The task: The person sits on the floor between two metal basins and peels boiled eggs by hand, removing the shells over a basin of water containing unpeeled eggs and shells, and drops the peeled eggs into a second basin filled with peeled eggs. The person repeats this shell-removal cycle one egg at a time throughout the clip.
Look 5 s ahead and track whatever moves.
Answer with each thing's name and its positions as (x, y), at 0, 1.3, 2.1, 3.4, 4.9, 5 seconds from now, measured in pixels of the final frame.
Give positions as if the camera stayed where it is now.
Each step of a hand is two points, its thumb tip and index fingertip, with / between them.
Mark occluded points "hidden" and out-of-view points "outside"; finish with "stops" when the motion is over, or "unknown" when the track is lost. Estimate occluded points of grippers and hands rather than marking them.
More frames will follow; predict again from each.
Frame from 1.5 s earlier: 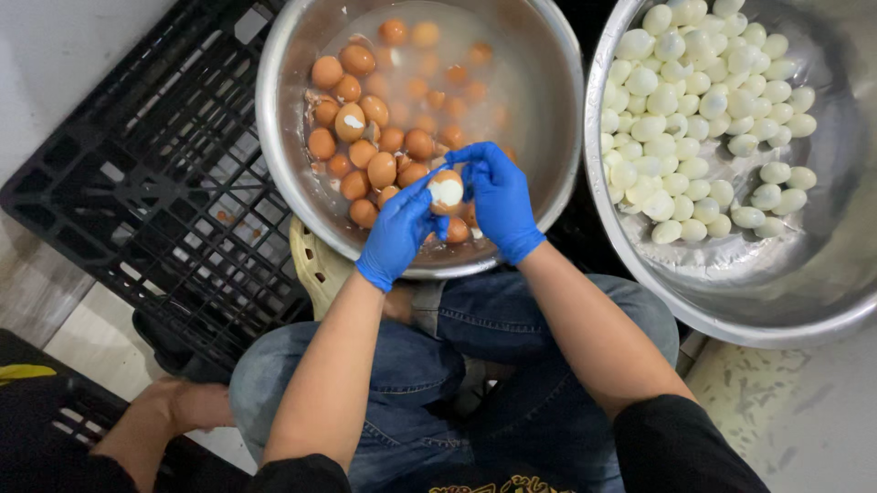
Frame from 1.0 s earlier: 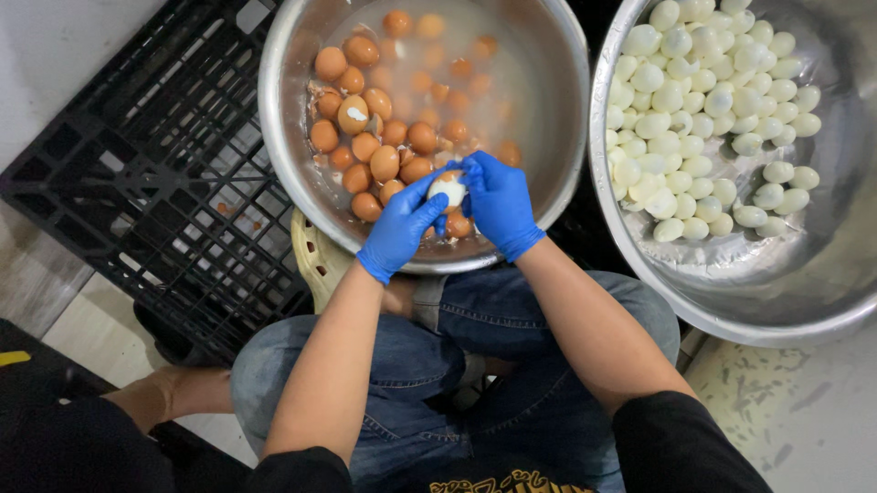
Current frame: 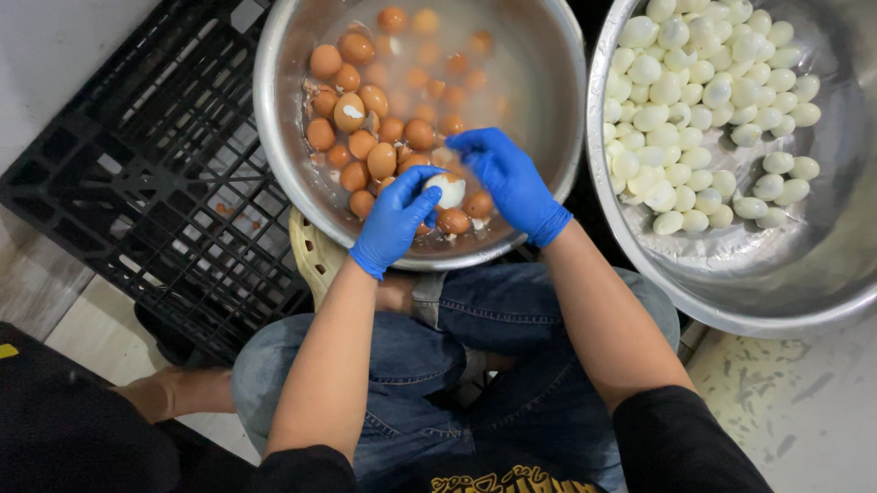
boiled egg: (444, 189) (402, 175) (423, 169) (424, 181) (419, 177) (417, 172)
left hand: (439, 192)/(445, 180) (398, 166)/(395, 162) (415, 171)/(417, 149) (425, 177)/(423, 157) (416, 187)/(417, 158) (412, 183)/(415, 155)
right hand: (471, 158)/(460, 143) (449, 150)/(425, 157) (455, 143)/(444, 148) (433, 161)/(437, 162) (434, 154)/(437, 168) (434, 150)/(430, 159)

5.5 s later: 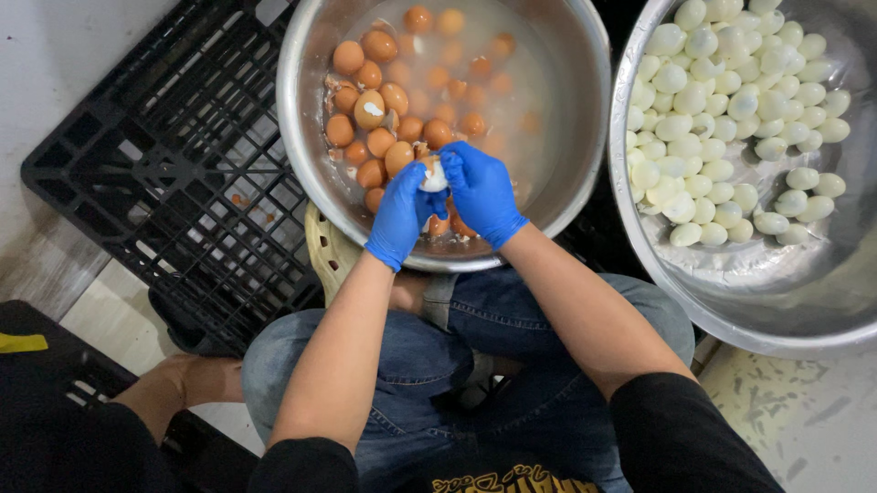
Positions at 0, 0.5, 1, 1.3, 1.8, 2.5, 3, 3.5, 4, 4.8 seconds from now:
left hand: (416, 166)/(438, 166) (403, 164)/(428, 158) (428, 174)/(429, 158) (443, 181)/(435, 148) (450, 186)/(443, 157) (449, 186)/(439, 159) (408, 158)/(440, 169) (406, 155)/(443, 176) (416, 156)/(439, 167) (449, 180)/(441, 153)
right hand: (444, 154)/(442, 155) (457, 138)/(445, 151) (503, 122)/(481, 140) (447, 166)/(439, 146) (462, 150)/(459, 153) (450, 151)/(444, 147) (465, 157)/(469, 124) (482, 157)/(474, 147) (444, 174)/(433, 146) (437, 197)/(434, 115)

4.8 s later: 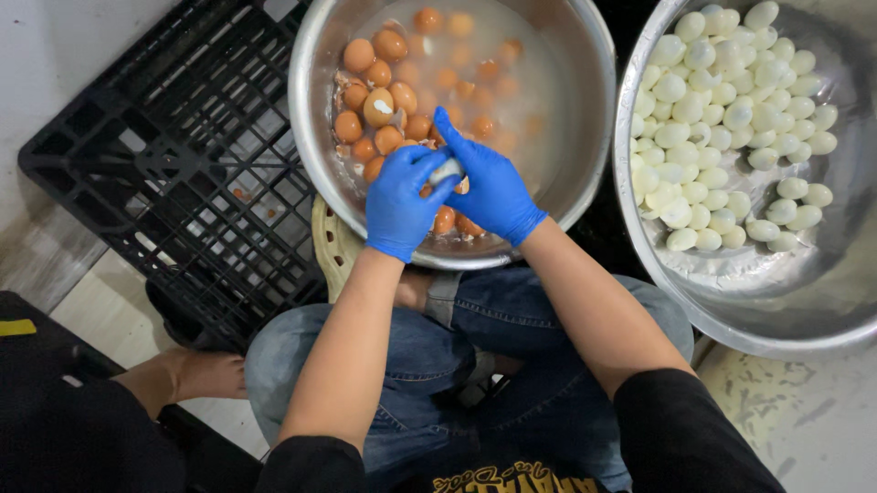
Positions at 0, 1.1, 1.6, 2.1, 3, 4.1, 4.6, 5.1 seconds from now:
boiled egg: (445, 171) (629, 115) hidden hidden hidden hidden hidden hidden
boiled egg: hidden hidden hidden hidden (454, 249) (469, 193) (464, 198) (462, 186)
left hand: (453, 180)/(447, 153) (427, 183)/(410, 160) (397, 168)/(378, 144) (437, 183)/(420, 163) (407, 163)/(400, 160) (470, 208)/(469, 176) (469, 195)/(467, 184) (457, 189)/(466, 168)
right hand: (441, 196)/(441, 115) (648, 88)/(582, 83) (568, 142)/(558, 142) (485, 153)/(480, 159) (443, 257)/(459, 233) (493, 175)/(475, 179) (477, 182)/(471, 184) (475, 187)/(473, 179)

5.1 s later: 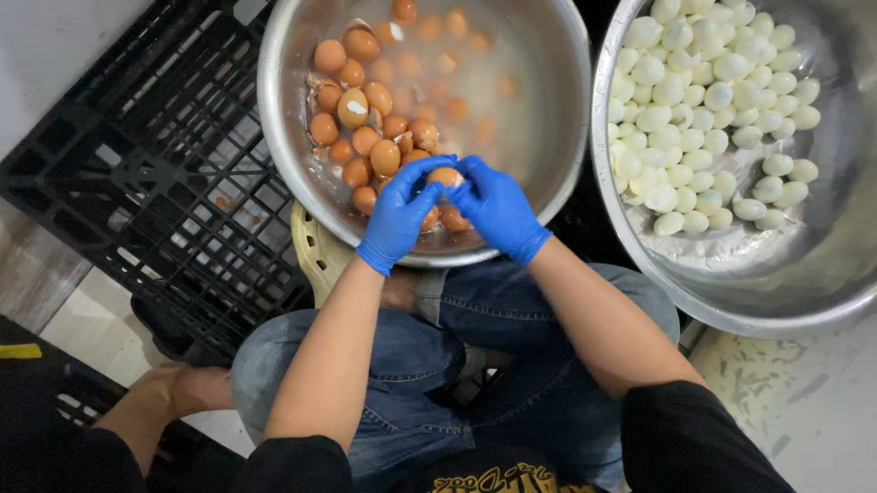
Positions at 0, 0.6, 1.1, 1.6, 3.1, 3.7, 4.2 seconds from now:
right hand: (458, 182)/(456, 174) (477, 163)/(463, 170) (466, 173)/(456, 175) (461, 169)/(452, 156) (459, 170)/(459, 153) (451, 176)/(456, 159) (479, 150)/(465, 153)

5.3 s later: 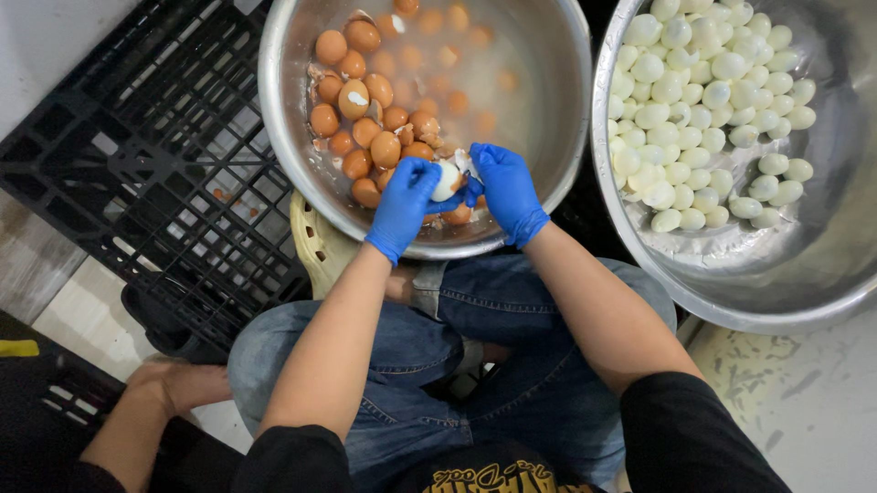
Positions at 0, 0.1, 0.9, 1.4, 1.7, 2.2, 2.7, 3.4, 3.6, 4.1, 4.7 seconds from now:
boiled egg: (444, 179) (440, 183) (426, 184) (428, 187) (405, 177) (428, 186) (427, 186) hidden hidden hidden hidden
boiled egg: hidden hidden hidden hidden hidden hidden hidden hidden hidden (470, 173) (442, 162)
left hand: (437, 173)/(437, 170) (428, 172)/(436, 173) (413, 164)/(438, 167) (417, 156)/(438, 177) (409, 157)/(418, 163) (417, 163)/(440, 170) (418, 168)/(424, 162) (420, 199)/(405, 182) (402, 197)/(395, 176) (455, 187)/(443, 176) (456, 183)/(435, 141)
right hand: (475, 149)/(464, 161) (463, 158)/(457, 155) (477, 144)/(467, 133) (439, 189)/(430, 166) (447, 212)/(440, 206) (439, 202)/(436, 190) (439, 181)/(433, 163) (560, 122)/(539, 120) (463, 205)/(456, 202) (461, 191)/(474, 164) (465, 161)/(443, 142)

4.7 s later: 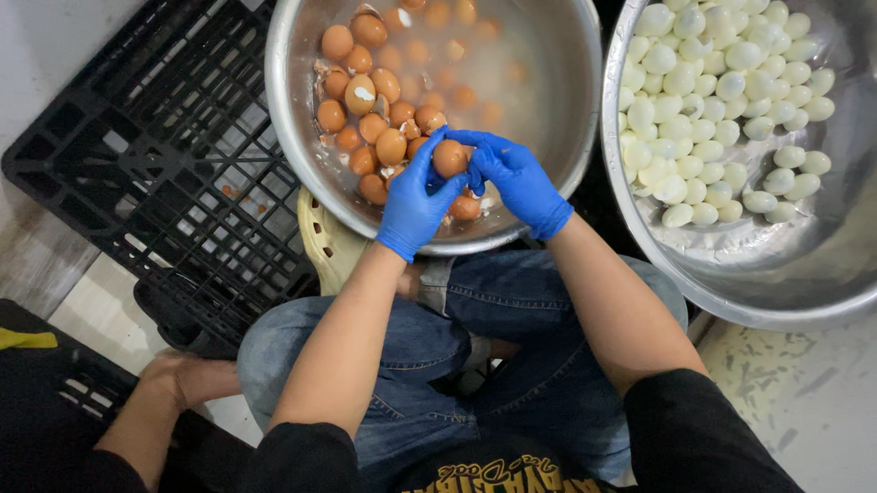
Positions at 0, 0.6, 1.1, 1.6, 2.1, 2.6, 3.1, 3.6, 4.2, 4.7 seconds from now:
boiled egg: (449, 157) (457, 176) (447, 157) (454, 171) (447, 159) (448, 162) (455, 172) (453, 161) (461, 164) (447, 155)
left hand: (463, 178)/(442, 136) (466, 198)/(451, 146) (459, 178)/(445, 136) (469, 187)/(448, 154) (460, 176)/(447, 138) (446, 174)/(446, 133) (446, 179)/(455, 141) (460, 175)/(448, 154) (449, 174)/(459, 160) (442, 167)/(445, 139)
right hand: (472, 156)/(450, 137) (473, 172)/(474, 191) (472, 167)/(455, 146) (476, 170)/(459, 156) (461, 159)/(459, 151) (475, 154)/(459, 137) (469, 153)/(462, 152) (459, 160)/(459, 143) (487, 135)/(471, 146) (464, 157)/(465, 116)

